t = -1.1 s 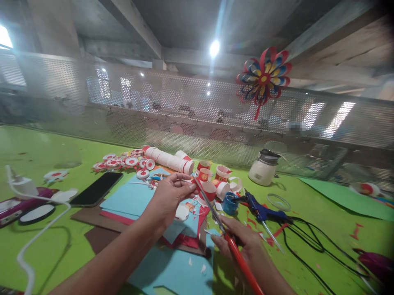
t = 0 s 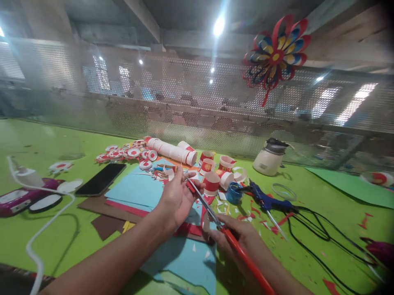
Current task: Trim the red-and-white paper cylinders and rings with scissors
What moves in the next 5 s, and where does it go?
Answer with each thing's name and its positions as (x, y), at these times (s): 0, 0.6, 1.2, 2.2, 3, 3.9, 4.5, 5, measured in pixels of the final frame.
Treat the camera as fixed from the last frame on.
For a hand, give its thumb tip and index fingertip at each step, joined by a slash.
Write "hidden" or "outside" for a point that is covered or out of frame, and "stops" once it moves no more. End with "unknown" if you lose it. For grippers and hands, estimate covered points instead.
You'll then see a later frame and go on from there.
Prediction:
red-and-yellow-handled scissors: (222, 227) (227, 219) (231, 211) (226, 221) (232, 247) stops
small red-and-white paper strip: (187, 177) (189, 189) (189, 186) (187, 186) (195, 195) (205, 194) (210, 190) (211, 192)
left hand: (181, 168)/(193, 173) (188, 170)/(196, 174) (194, 183)/(193, 172) (184, 163)/(196, 169) (192, 170)/(205, 177) (201, 181)/(207, 184) (211, 198)/(211, 186) (214, 197)/(211, 185)
right hand: (210, 232)/(208, 235) (217, 217)/(215, 230) (222, 211)/(222, 206) (230, 221)/(225, 212) (211, 208)/(207, 208) (207, 197)/(207, 205) (215, 196)/(211, 200) (213, 197)/(211, 203)

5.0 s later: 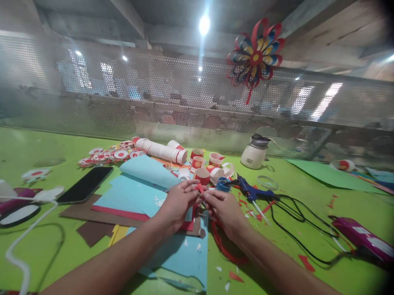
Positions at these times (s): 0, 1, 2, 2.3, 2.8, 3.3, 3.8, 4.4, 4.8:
small red-and-white paper strip: (200, 188) (201, 194) (201, 191) (201, 190) (202, 191) (200, 196) (200, 193) (200, 193) (195, 201)
left hand: (203, 193)/(200, 182) (204, 189)/(202, 184) (205, 188)/(202, 189) (204, 188)/(200, 187) (204, 191)/(201, 186) (205, 188)/(202, 189) (202, 186)/(199, 183) (189, 180)/(189, 182) (174, 167)/(174, 173)
right hand: (202, 193)/(200, 199) (197, 197)/(196, 202) (201, 194)/(199, 202) (202, 193)/(200, 202) (201, 193)/(200, 202) (201, 195)/(201, 205) (203, 192)/(202, 201) (201, 195)/(201, 204) (193, 208)/(195, 218)

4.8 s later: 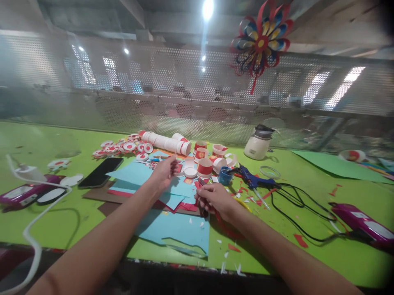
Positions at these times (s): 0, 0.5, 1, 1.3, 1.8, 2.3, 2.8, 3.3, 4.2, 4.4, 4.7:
red-and-yellow-handled scissors: (222, 222) (222, 222) (222, 222) (222, 222) (222, 222) (222, 222) (218, 203) (222, 200) (218, 195) (220, 195) (226, 198)
small red-and-white paper strip: (198, 186) (200, 186) (207, 178) (207, 173) (208, 170) (201, 170) (190, 160) (187, 158) (187, 156) (188, 157) (191, 160)
left hand: (178, 157)/(179, 162) (183, 157)/(185, 163) (209, 177)/(209, 177) (203, 172)/(207, 171) (202, 168)/(206, 161) (201, 167)/(201, 172) (190, 158)/(190, 162) (187, 155)/(185, 160) (188, 155)/(185, 157) (191, 158)/(186, 155) (191, 159)/(188, 158)
right hand: (197, 192)/(198, 200) (198, 186)/(199, 195) (203, 180)/(205, 193) (211, 173)/(207, 178) (211, 173)/(210, 180) (207, 174)/(210, 189) (236, 216)/(223, 202) (231, 207)/(226, 199) (220, 208)/(215, 186) (220, 208)/(215, 188) (225, 210)/(217, 191)

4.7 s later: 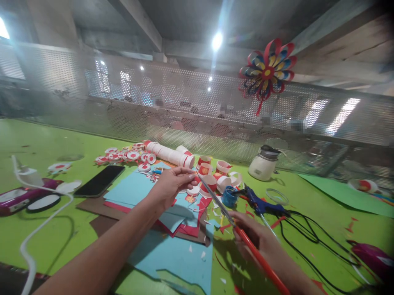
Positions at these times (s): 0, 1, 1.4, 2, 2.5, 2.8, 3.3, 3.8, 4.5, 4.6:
red-and-yellow-handled scissors: (235, 227) (251, 211) (247, 211) (240, 213) (241, 240) (242, 245) (243, 247) stops
small red-and-white paper strip: (198, 177) (221, 203) (227, 218) (214, 200) (198, 186) (200, 192) stops
left hand: (197, 176)/(194, 174) (216, 205)/(218, 209) (224, 220)/(226, 218) (211, 196)/(208, 199) (196, 182)/(194, 183) (201, 186)/(197, 188) (201, 188)/(198, 190) stops
right hand: (232, 240)/(223, 215) (240, 216)/(236, 207) (232, 218)/(231, 204) (226, 216)/(228, 204) (246, 260)/(229, 238) (243, 262)/(225, 239) (239, 262)/(224, 242) (237, 262)/(224, 243) (235, 259)/(227, 252) (236, 260)/(226, 249)

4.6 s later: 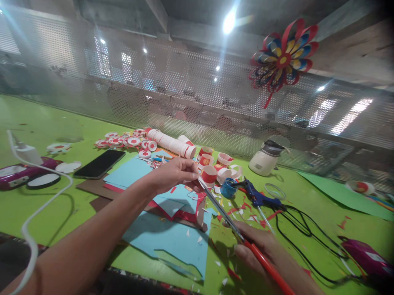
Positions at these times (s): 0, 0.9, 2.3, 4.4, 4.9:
small red-and-white paper strip: (201, 181) (202, 182) (203, 178) (202, 171) (203, 172)
left hand: (204, 178)/(199, 179) (205, 180)/(201, 181) (201, 173)/(198, 174) (199, 167)/(195, 169) (200, 168)/(196, 170)

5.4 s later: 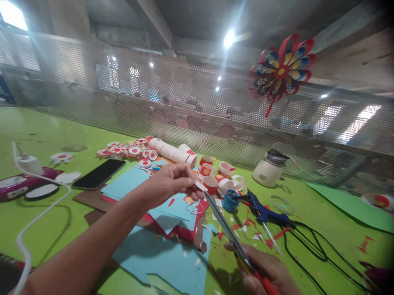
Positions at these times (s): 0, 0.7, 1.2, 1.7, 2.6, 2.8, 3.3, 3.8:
red-and-yellow-handled scissors: (241, 253) (242, 254) (242, 255) (242, 255) (242, 257) (242, 256) (243, 257) (243, 264)
small red-and-white paper strip: (201, 186) (200, 187) (202, 186) (201, 187) (201, 186) (201, 186) (199, 189) (196, 196)
left hand: (198, 182)/(195, 185) (198, 183)/(193, 185) (198, 182)/(193, 185) (197, 182)/(192, 185) (197, 183)/(194, 185) (197, 183)/(193, 185) (196, 184)/(191, 185) (194, 189)/(190, 191)
right hand: (241, 278)/(224, 250) (240, 277)/(224, 250) (242, 277)/(222, 248) (241, 278)/(221, 247) (240, 279)/(223, 242) (241, 279)/(224, 243) (247, 283)/(225, 256) (246, 288)/(232, 283)

